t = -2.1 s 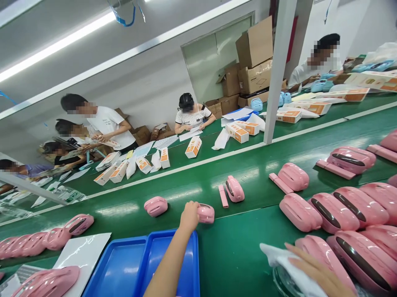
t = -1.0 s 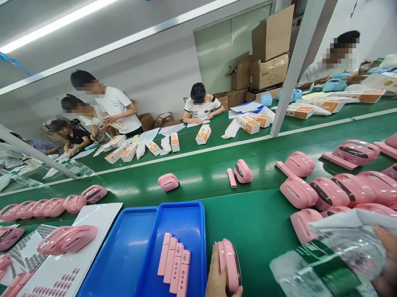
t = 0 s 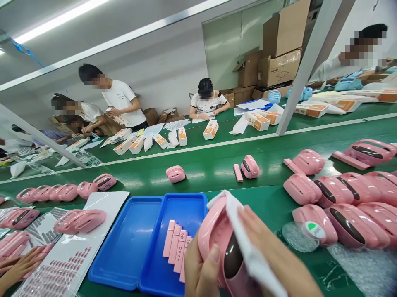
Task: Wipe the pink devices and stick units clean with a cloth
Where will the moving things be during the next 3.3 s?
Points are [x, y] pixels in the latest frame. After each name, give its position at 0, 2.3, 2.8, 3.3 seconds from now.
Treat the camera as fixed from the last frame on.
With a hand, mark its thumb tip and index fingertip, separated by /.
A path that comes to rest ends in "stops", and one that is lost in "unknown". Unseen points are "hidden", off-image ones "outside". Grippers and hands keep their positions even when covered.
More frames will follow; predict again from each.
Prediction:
pink handled device: [223, 247] hidden hidden [226, 236]

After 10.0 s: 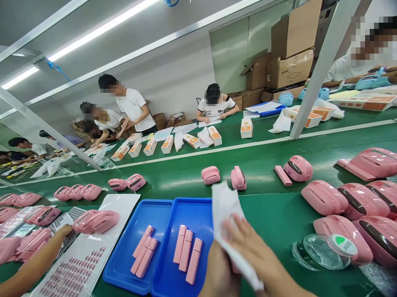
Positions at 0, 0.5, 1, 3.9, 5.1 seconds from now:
pink stick unit: [233, 257] [221, 234] hidden [239, 239] hidden
white wiping cloth: [231, 227] [268, 227] [232, 234] hidden [241, 222]
clear plastic bottle: [323, 252] [323, 252] [323, 252] hidden [291, 224]
left hand: [226, 224]/[246, 232] [212, 213]/[229, 224] [207, 212]/[233, 220] [240, 216]/[248, 222] [230, 215]/[243, 209]
right hand: [241, 265]/[225, 239] [271, 218]/[256, 215] [247, 263]/[230, 261] unknown

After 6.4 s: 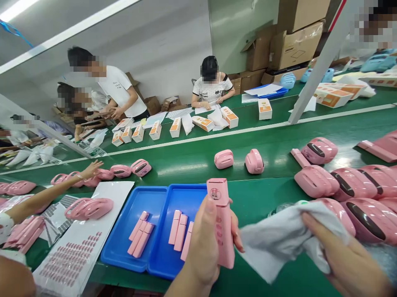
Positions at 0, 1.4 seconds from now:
pink stick unit: [221, 223] [235, 238]
white wiping cloth: [292, 239] [296, 221]
left hand: [210, 197]/[230, 204] [236, 219]/[245, 219]

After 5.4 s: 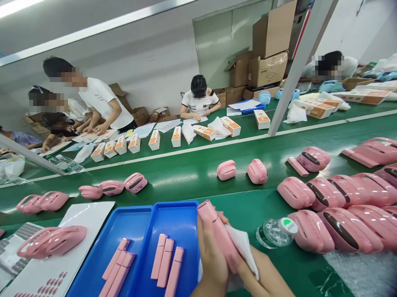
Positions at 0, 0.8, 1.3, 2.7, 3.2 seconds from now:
pink handled device: [226, 170] [229, 169] [225, 241] [219, 253] [223, 256]
pink stick unit: [219, 236] [247, 172] stops
white wiping cloth: [242, 252] [243, 184] [302, 193] hidden [300, 219]
clear plastic bottle: [275, 233] [275, 233] [275, 233] hidden [284, 232]
left hand: [204, 215]/[219, 216] [226, 170]/[224, 168] [210, 237]/[219, 234] unknown
right hand: [230, 262]/[221, 228] [244, 172]/[243, 175] [302, 194]/[295, 193] unknown

